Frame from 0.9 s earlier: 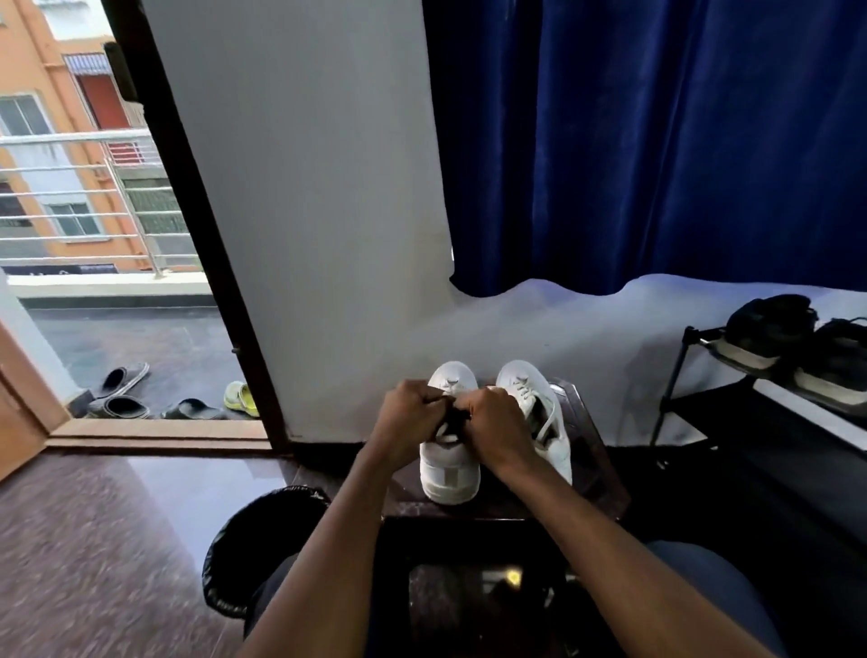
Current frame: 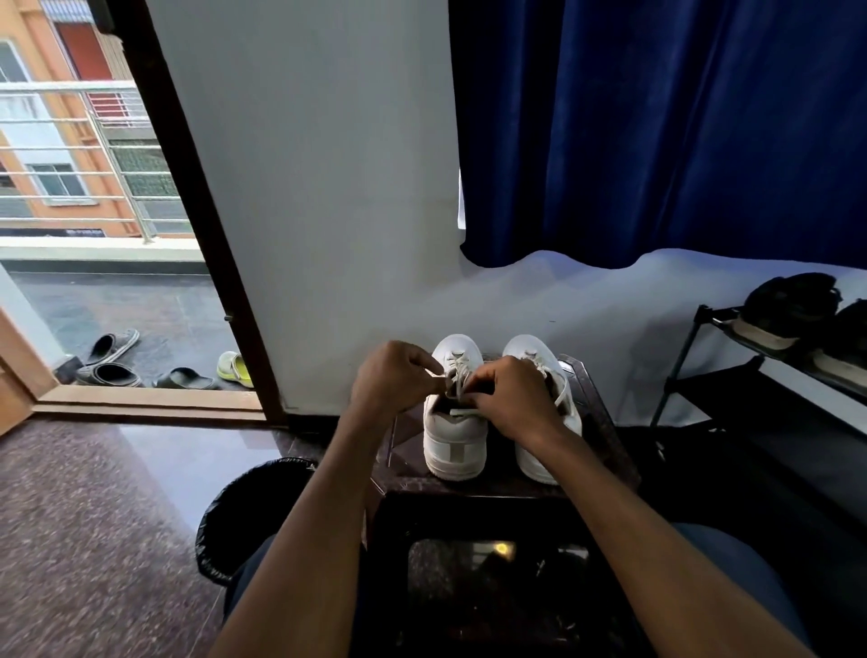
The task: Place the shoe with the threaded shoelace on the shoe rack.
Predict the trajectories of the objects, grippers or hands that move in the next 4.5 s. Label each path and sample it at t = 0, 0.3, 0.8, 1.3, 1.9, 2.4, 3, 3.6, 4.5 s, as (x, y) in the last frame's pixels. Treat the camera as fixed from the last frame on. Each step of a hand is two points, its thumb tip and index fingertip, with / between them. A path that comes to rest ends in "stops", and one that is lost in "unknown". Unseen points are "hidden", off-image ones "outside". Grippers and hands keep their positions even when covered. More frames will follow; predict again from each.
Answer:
white sneaker (left shoe): (455, 410) (456, 408) (456, 409) (454, 409) (455, 408) (456, 407) (454, 408) (480, 404) (588, 392)
white sneaker (right shoe): (549, 400) (549, 400) (549, 400) (549, 400) (549, 400) (549, 400) (549, 400) (548, 395) (679, 389)
left hand: (443, 384)/(439, 376) (439, 396)/(448, 383) (451, 404)/(445, 389) (446, 397)/(454, 390) (441, 397)/(439, 400) (461, 410)/(438, 405) (442, 395)/(427, 394) (470, 405)/(474, 409) (556, 385)/(566, 379)
right hand: (466, 398)/(461, 393) (474, 400)/(451, 394) (467, 395)/(452, 372) (476, 405)/(454, 398) (486, 409)/(443, 392) (471, 402)/(454, 398) (475, 404)/(465, 420) (489, 454)/(493, 392) (587, 428)/(606, 400)

